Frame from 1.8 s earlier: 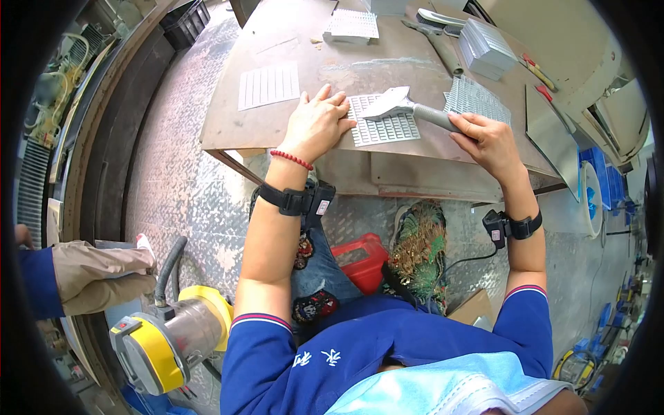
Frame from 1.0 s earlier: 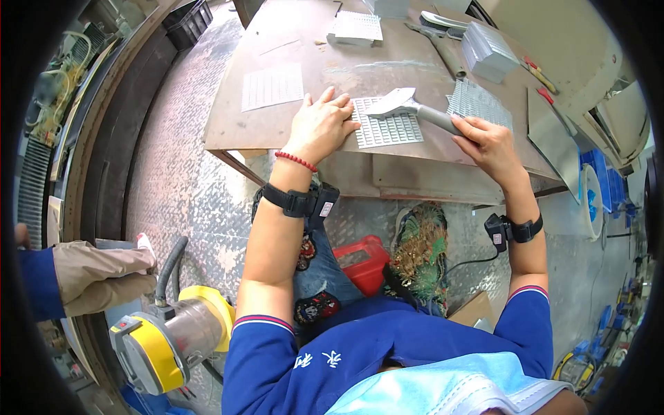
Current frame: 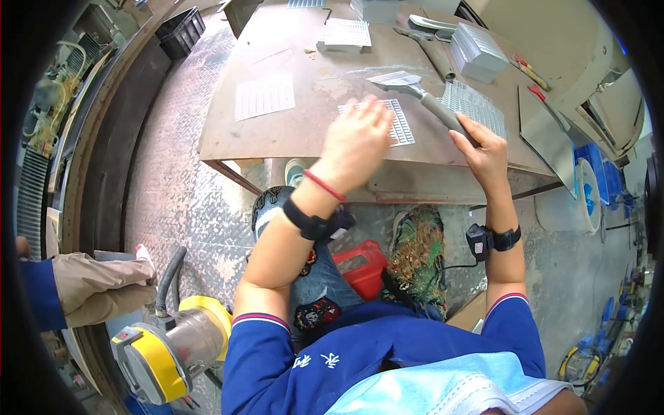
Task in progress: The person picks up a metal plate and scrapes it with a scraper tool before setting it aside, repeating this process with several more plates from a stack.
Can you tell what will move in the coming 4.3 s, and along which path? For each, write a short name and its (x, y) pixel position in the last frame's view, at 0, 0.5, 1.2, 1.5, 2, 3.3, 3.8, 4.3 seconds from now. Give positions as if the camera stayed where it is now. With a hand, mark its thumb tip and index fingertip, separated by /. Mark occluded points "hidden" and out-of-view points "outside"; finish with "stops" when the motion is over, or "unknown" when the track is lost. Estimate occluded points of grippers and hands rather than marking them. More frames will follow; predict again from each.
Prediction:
perforated metal plate: (382, 122) (396, 126) stops
gray-handled scraper: (431, 103) (444, 130) (431, 132) (424, 130) (411, 121) (425, 126) (416, 126) (426, 118)
left hand: (390, 140)/(384, 111) (413, 178)/(431, 158) (416, 180)/(435, 161) (417, 180)/(434, 160) (415, 179)/(433, 158) (414, 186)/(432, 158) stops
right hand: (454, 133)/(458, 114) (468, 156)/(471, 137) (465, 154)/(462, 134) (459, 149)/(454, 130) (446, 141)/(441, 122) (461, 146)/(457, 125) (453, 145)/(447, 125) (459, 138)/(455, 118)

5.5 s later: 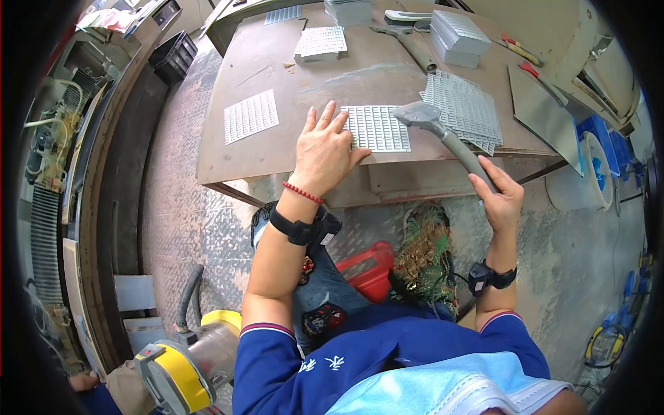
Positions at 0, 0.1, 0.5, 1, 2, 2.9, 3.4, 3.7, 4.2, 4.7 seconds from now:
gray-handled scraper: (450, 140) (446, 149) (426, 171) (419, 160) (412, 135) (406, 133) (405, 129) (397, 120) (388, 108) (384, 108)
left hand: (364, 150)/(348, 134) (357, 144)/(343, 127) (342, 136)/(341, 118) (344, 136)/(340, 119) (388, 174)/(379, 155) (388, 177)/(381, 153) stops
right hand: (473, 177)/(481, 157) (470, 184)/(479, 164) (454, 204)/(459, 184) (443, 193)/(448, 172) (438, 166)/(443, 146) (432, 162)/(435, 143) (430, 157)/(432, 139) (423, 146)/(425, 127) (414, 130)/(414, 111) (409, 130)/(410, 112)

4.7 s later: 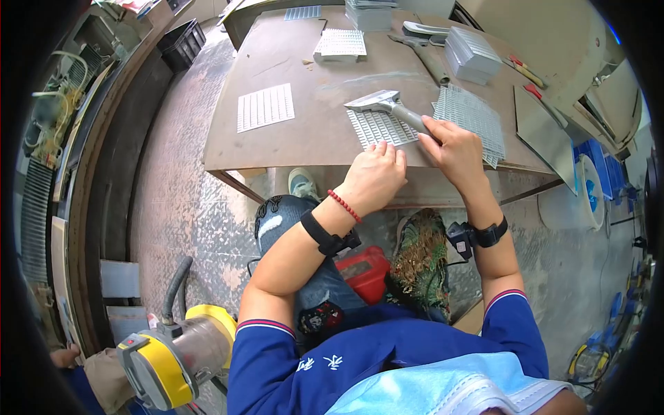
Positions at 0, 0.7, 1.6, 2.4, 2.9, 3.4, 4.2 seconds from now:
perforated metal plate: (382, 126) (370, 125) (378, 125) (370, 126) (380, 120) (329, 91) (393, 189)
gray-handled scraper: (403, 113) (433, 153) (441, 122) (472, 175) (477, 193) (473, 193) (419, 129)
left hand: (400, 180)/(395, 153) (381, 173)/(365, 137) (383, 153)/(357, 106) (368, 153)/(333, 107) (370, 135)/(351, 88) (302, 88)/(295, 83) (354, 201)/(360, 197)
right hand: (424, 136)/(426, 119) (451, 185)/(457, 166) (465, 159)/(474, 141) (483, 213)/(494, 196) (485, 228)/(497, 213) (483, 228)/(495, 211) (437, 214)/(429, 211)

